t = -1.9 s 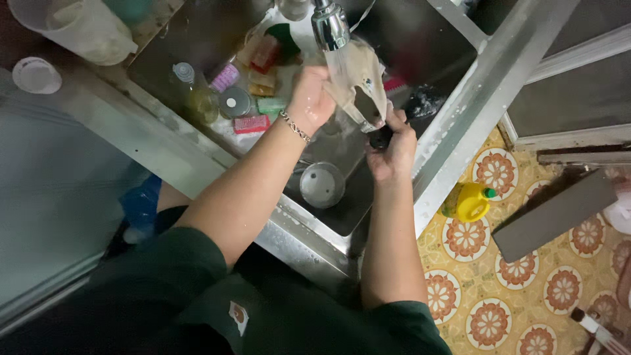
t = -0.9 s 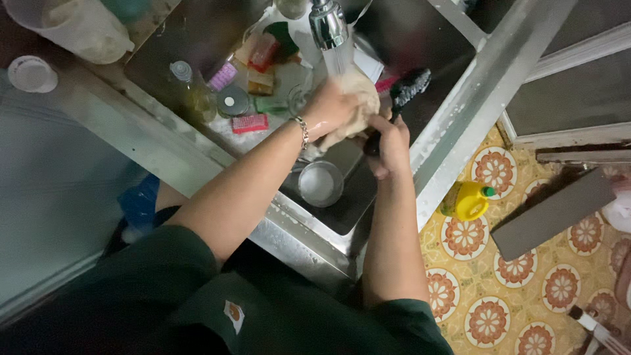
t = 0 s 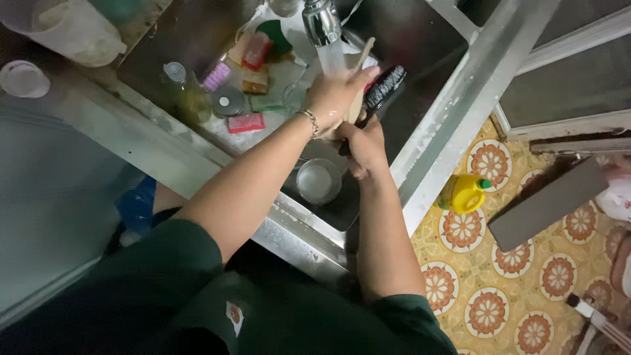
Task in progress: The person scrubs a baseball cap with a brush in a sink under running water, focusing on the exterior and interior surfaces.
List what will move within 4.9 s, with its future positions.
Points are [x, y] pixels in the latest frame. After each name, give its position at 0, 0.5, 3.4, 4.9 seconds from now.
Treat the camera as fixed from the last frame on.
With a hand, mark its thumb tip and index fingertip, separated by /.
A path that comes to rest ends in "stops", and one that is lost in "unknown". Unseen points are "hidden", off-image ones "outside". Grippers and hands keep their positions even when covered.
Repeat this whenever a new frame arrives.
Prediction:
beige baseball cap: [351, 94] [348, 104] [328, 100] [246, 97]
black scrub brush: [377, 97] [379, 101] [394, 105] hidden
left hand: [381, 70]/[357, 89] [369, 77]/[350, 91] unknown
right hand: [338, 129]/[345, 115] [336, 134]/[344, 125] [365, 123]/[366, 124] [314, 202]/[318, 197]

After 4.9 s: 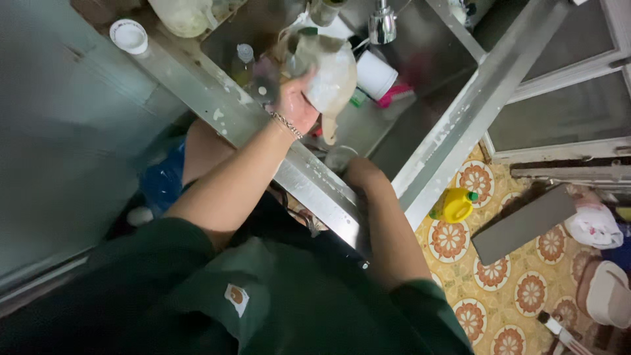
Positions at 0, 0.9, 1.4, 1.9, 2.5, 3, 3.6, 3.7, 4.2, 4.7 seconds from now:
beige baseball cap: [323, 71] [359, 106] [376, 95] [367, 86] [372, 93] [366, 87] [362, 89] [373, 88] [364, 90] [373, 81]
black scrub brush: hidden [395, 107] [364, 104] [378, 111] [358, 114] [370, 114] [386, 95] [365, 108] [396, 92] [369, 95]
left hand: [314, 71]/[316, 54] [346, 83]/[367, 84] [347, 75]/[373, 79] [346, 67]/[373, 74] [340, 65]/[366, 67] [336, 63]/[367, 70] [347, 67]/[366, 66] [345, 65]/[369, 66] [325, 56]/[383, 69] [341, 59]/[368, 66]
right hand: [344, 180]/[346, 177] [394, 128]/[392, 127] [377, 122]/[376, 118] [384, 130]/[383, 131] [372, 133]/[372, 137] [377, 134]/[376, 131] [389, 121]/[388, 118] [377, 128]/[376, 127] [395, 115]/[397, 107] [376, 117]/[379, 111]

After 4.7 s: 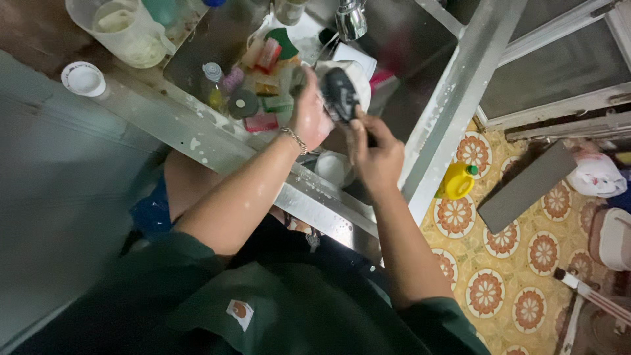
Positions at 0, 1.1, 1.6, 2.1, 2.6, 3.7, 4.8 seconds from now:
beige baseball cap: [347, 84] [342, 80] [342, 83] [331, 91] [340, 86] [328, 84] [324, 93]
black scrub brush: [343, 102] [338, 98] [340, 100] [360, 87] [322, 111] [323, 119] [351, 87]
left hand: [308, 68]/[339, 68] [311, 74]/[339, 70] [312, 67]/[340, 72] [312, 64]/[334, 70] [312, 74]/[331, 74] [290, 65]/[320, 64] [303, 66]/[334, 63]
right hand: [355, 123]/[357, 116] [352, 120]/[352, 112] [355, 117]/[359, 118] [364, 107]/[367, 114] [344, 125]/[348, 125] [337, 138]/[339, 136] [356, 114]/[359, 104]

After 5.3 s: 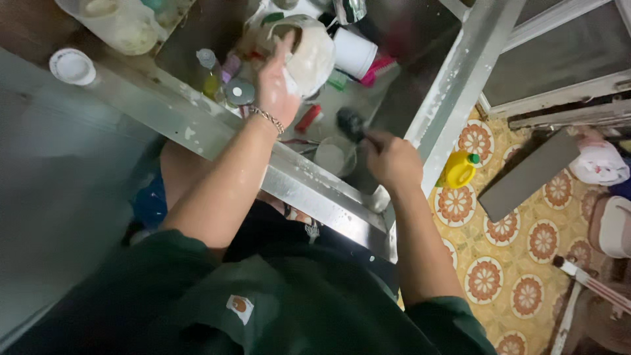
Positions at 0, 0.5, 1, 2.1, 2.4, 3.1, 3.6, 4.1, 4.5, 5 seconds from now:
beige baseball cap: [304, 54] [317, 79] [333, 87] [316, 77] [318, 82] [318, 76] [310, 79] [309, 68] [307, 73] [304, 73]
black scrub brush: [357, 129] [337, 160] [358, 83] [338, 86] [334, 94] [346, 117] [345, 107] [372, 123] [329, 155] [382, 137]
left hand: [276, 40]/[298, 30] [323, 72]/[320, 44] [341, 103]/[350, 63] [337, 122]/[335, 106] [338, 114]/[331, 102] [346, 122]/[336, 68] [347, 132]/[347, 78] [330, 98]/[339, 68] [289, 51]/[301, 52] [323, 96]/[322, 67]
right hand: [366, 145]/[367, 133] [343, 171]/[342, 151] [363, 110]/[368, 94] [345, 111]/[346, 106] [343, 117]/[347, 113] [358, 142]/[359, 130] [357, 131]/[357, 121] [378, 148]/[381, 131] [349, 160]/[344, 154] [389, 150]/[388, 133]

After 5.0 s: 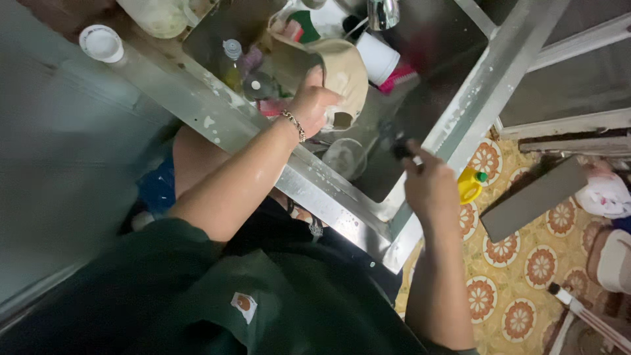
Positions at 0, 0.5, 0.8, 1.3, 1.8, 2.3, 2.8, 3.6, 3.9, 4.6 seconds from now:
beige baseball cap: [327, 74] [341, 90] [337, 81] [342, 84] [350, 91] [357, 85] [352, 92] [338, 85] [338, 62] [354, 78]
black scrub brush: [398, 146] [362, 102] [359, 108] [371, 92] [379, 91] [357, 106] [380, 101] [408, 106] [376, 92] [345, 109]
left hand: [344, 99]/[346, 70] [353, 130]/[359, 87] [348, 133]/[358, 103] [356, 144]/[375, 105] [354, 138]/[359, 120] [350, 142]/[354, 119] [356, 143]/[365, 108] [327, 72]/[327, 59] [340, 84]/[360, 80] [339, 72]/[359, 62]
right hand: [404, 160]/[405, 143] [373, 124]/[374, 120] [371, 125]/[371, 120] [381, 118]/[381, 116] [385, 120]/[388, 115] [375, 126]/[376, 128] [389, 122]/[388, 116] [408, 130]/[411, 117] [378, 120]/[376, 107] [357, 135]/[368, 118]

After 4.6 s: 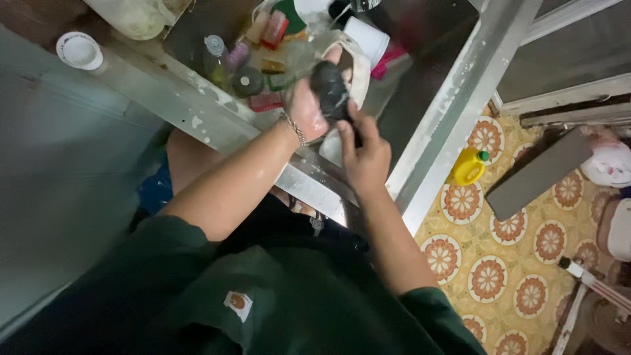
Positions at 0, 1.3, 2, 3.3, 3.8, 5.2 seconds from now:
beige baseball cap: [340, 64] [339, 71] [352, 73] [336, 60] [325, 68] [333, 66]
black scrub brush: [333, 97] [375, 88] [342, 96] [367, 112] [383, 96] [333, 92]
left hand: [324, 59]/[344, 47] [316, 53]/[355, 47] [320, 57]/[350, 59] [270, 37]/[324, 15] [313, 90]/[322, 59] [304, 88]/[321, 71]
right hand: [348, 123]/[357, 104] [378, 116]/[383, 100] [365, 114]/[367, 101] [361, 95]/[353, 106] [363, 105]/[370, 116] [359, 116]/[358, 101]

